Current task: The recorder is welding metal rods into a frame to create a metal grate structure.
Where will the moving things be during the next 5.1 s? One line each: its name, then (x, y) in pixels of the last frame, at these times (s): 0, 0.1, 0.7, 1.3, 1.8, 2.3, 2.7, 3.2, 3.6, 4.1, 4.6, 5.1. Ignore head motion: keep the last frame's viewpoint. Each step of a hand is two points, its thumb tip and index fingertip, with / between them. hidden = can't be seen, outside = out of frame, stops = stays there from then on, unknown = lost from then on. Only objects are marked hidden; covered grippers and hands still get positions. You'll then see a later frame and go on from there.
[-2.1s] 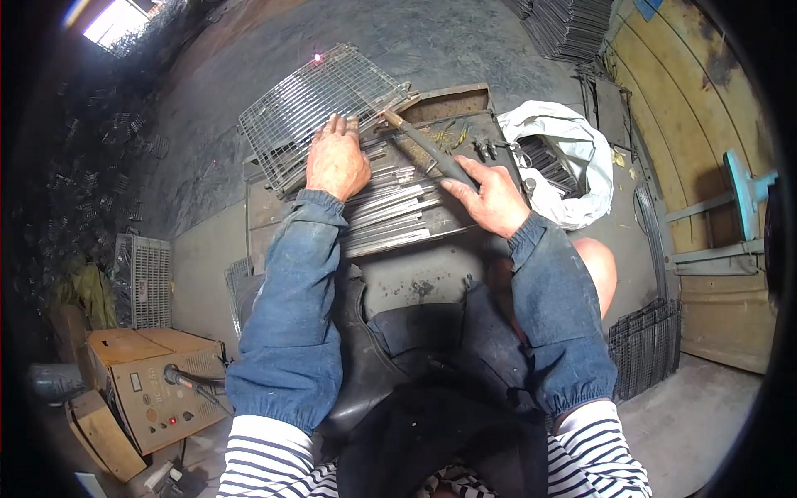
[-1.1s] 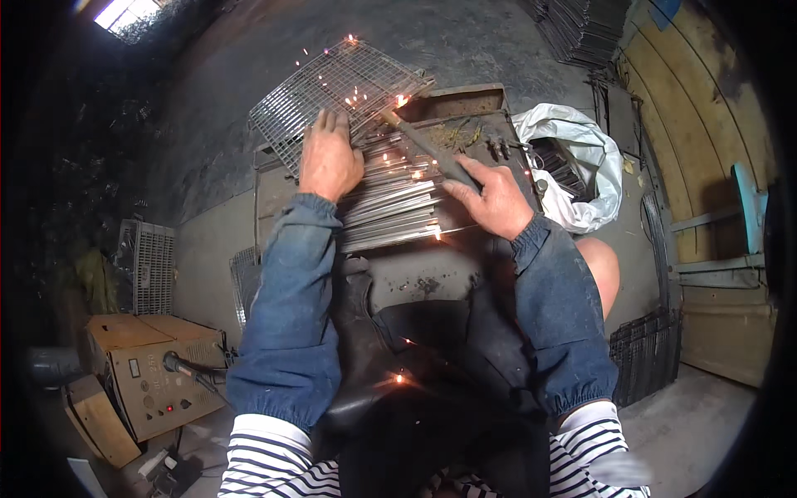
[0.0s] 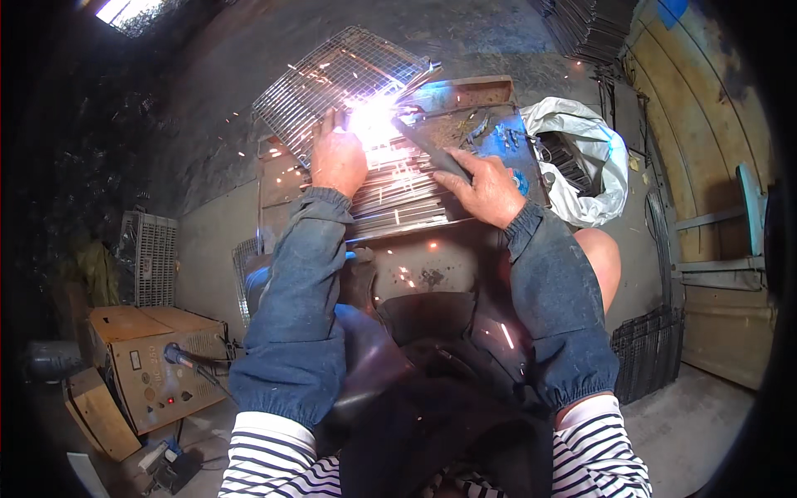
welding torch: (432, 152) (437, 150) (412, 168) (411, 169) (411, 169) (415, 166) (410, 168) (409, 165) (468, 144) (458, 139) (456, 136) (454, 184)
wire mesh panel: (339, 92) (343, 88) (341, 86) (342, 88) (342, 87) (342, 87) (342, 87) (340, 87) (327, 98) (333, 97) (332, 98) (324, 106)
metal welding jig frame: (344, 98) (348, 94) (346, 94) (347, 96) (347, 95) (347, 95) (347, 95) (344, 95) (332, 108) (339, 105) (337, 107) (325, 114)
left hand: (352, 141)/(347, 117) (357, 138)/(350, 113) (335, 152)/(324, 127) (334, 153)/(325, 127) (335, 160)/(326, 128) (333, 152)/(324, 127) (333, 153)/(325, 129) (335, 153)/(324, 127) (382, 157)/(366, 108) (381, 151)/(368, 108) (376, 145)/(371, 112) (274, 114)/(248, 118)
right hand: (441, 178)/(447, 154) (447, 177)/(454, 153) (424, 197)/(429, 170) (425, 196)/(427, 173) (424, 195)/(426, 175) (427, 194)/(432, 168) (425, 195)/(430, 170) (423, 194)/(427, 170) (482, 179)/(490, 154) (472, 164)/(481, 145) (469, 161)/(478, 141) (474, 201)/(474, 177)

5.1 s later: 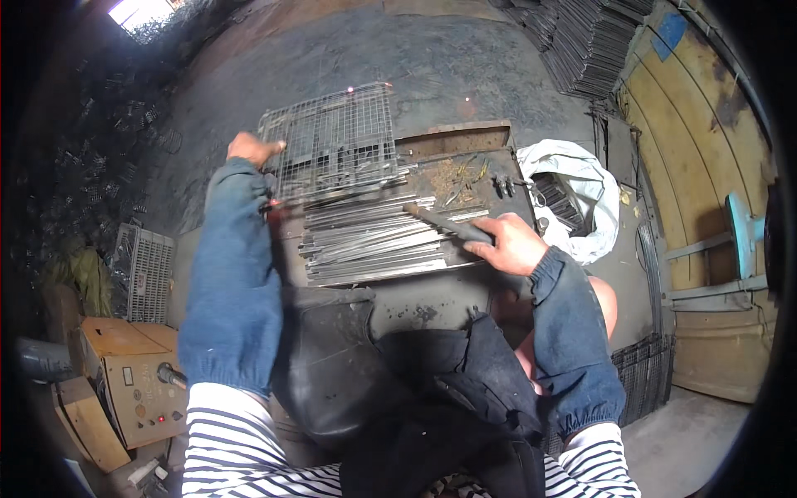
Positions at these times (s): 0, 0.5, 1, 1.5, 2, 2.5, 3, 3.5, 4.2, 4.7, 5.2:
welding torch: (453, 227) (475, 166) hidden hidden hidden (514, 222) stops
wire mesh panel: (330, 143) (335, 135) (413, 135) (554, 201) (643, 194) (652, 384) hidden hidden hidden hidden hidden
metal rod: hidden hidden hidden hidden hidden hidden hidden hidden (324, 239) (303, 201) (365, 103)
left hand: (282, 148)/(255, 149) (280, 142)/(272, 156) (325, 176)/(337, 174) (447, 263)/(472, 261) (536, 281)/(562, 279) (408, 191)/(418, 193) (269, 155)/(270, 150) (274, 173)/(263, 180) (288, 174)/(283, 180) stops
right hand: (472, 246)/(473, 222) (493, 205)/(497, 176) (485, 166)/(516, 108) (540, 200)/(570, 152) (581, 258)/(665, 221) (640, 385)/(661, 366) (667, 327)/(679, 303) (424, 235)/(406, 223) (434, 242)/(412, 229) (418, 208)/(403, 190) (421, 114)/(413, 98)

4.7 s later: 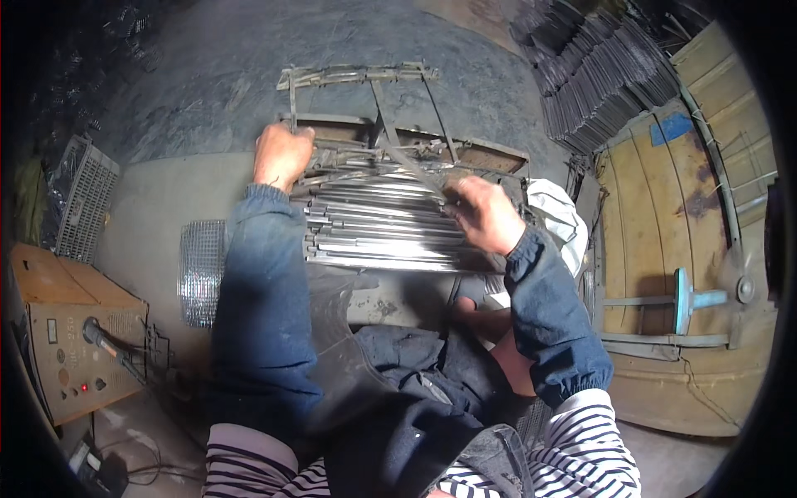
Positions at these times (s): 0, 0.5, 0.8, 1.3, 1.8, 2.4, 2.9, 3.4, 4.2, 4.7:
metal rod: (421, 173) (450, 90) (442, 110) (414, 116) stops
metal rod: hidden hidden hidden hidden hidden (373, 221) (387, 217) (420, 96) (414, 112) (414, 112)
right hand: (454, 209)/(448, 188) (466, 118)/(461, 100) (453, 113)/(448, 104) (426, 182)/(428, 173) (439, 249)/(420, 225) (440, 251)/(420, 227) (434, 242)/(428, 226) (423, 111)/(422, 103) (417, 237)/(414, 226) (441, 248)/(431, 229)

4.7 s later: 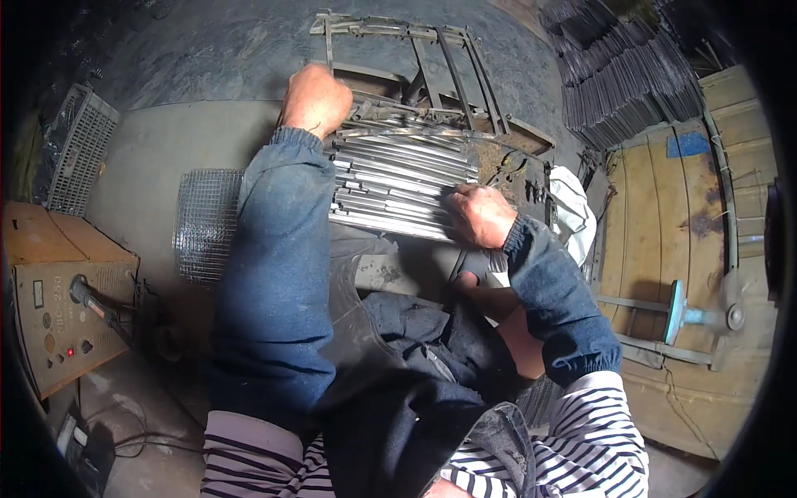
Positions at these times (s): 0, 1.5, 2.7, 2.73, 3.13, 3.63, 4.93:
metal welding jig frame: (406, 72) (397, 77) (402, 75) (403, 76) (405, 74) (396, 72) (389, 80)
metal rod: (405, 189) (415, 82) (402, 77) stops
metal rod: hidden hidden hidden hidden (411, 196) (397, 51) (333, 72)
left hand: (335, 86)/(327, 85) (334, 93)/(328, 92) (332, 89)/(326, 87) (333, 89)/(327, 86) (342, 88)/(329, 87) (336, 96)/(329, 96) (211, 313)/(206, 317)
right hand: (460, 222)/(452, 202) (403, 67)/(403, 53) (453, 223)/(443, 204) (454, 223)/(443, 204) (467, 229)/(453, 209) (407, 76)/(397, 58) (506, 185)/(505, 164)

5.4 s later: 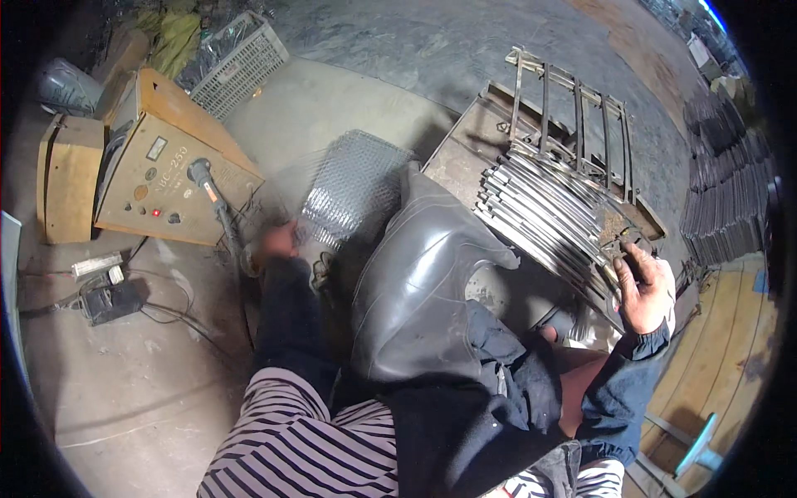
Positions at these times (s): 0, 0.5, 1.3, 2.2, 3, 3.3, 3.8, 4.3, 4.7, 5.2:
welding torch: hidden hidden hidden (628, 306) (685, 321) (653, 301) (642, 277) (638, 277) (635, 272) (640, 277)
wire mesh panel: (326, 199) (274, 83) (599, 143) (611, 155) (593, 140) (587, 138) (594, 141) stops
left hand: (293, 224)/(292, 229) (215, 138)/(215, 145) (537, 119)/(520, 121) (619, 215)/(629, 190) (584, 202)/(600, 181) (578, 200)/(594, 174) (584, 197)/(602, 171) stops
right hand: (621, 265)/(629, 246) (610, 269)/(627, 239) (627, 211)/(645, 195) (624, 316)/(633, 310) (661, 348)/(675, 333) (636, 328)/(646, 314) (633, 306)/(640, 292) (631, 301)/(639, 287) (627, 297)/(630, 286) (632, 299)/(638, 289)

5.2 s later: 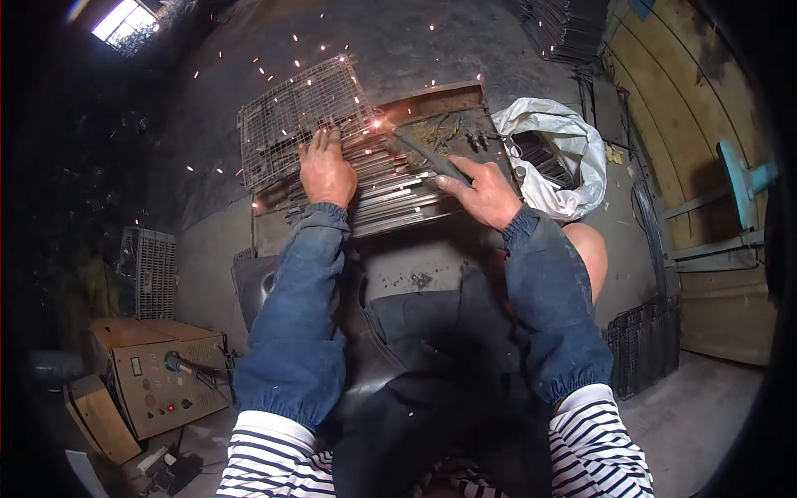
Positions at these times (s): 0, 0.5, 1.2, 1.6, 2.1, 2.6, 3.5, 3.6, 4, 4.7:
welding torch: (431, 157) (424, 155) (408, 156) (407, 155) (394, 170) (384, 176) (381, 179) (383, 178) (392, 172) (362, 199)
left hand: (339, 158)/(332, 129) (323, 158)/(321, 132) (322, 156)/(320, 131) (328, 162)/(325, 146) (311, 166)/(305, 144) (318, 165)/(307, 146) (321, 164)/(313, 146) (322, 163)/(316, 143) (311, 182)/(293, 153) (291, 188)/(284, 167)
right hand: (441, 180)/(447, 164) (436, 182)/(443, 163) (418, 175)/(424, 158) (416, 176)/(424, 160) (408, 192)/(413, 171) (394, 198)/(395, 183) (393, 200)/(395, 187) (394, 198)/(398, 184) (409, 198)/(411, 177) (375, 222)/(378, 197)

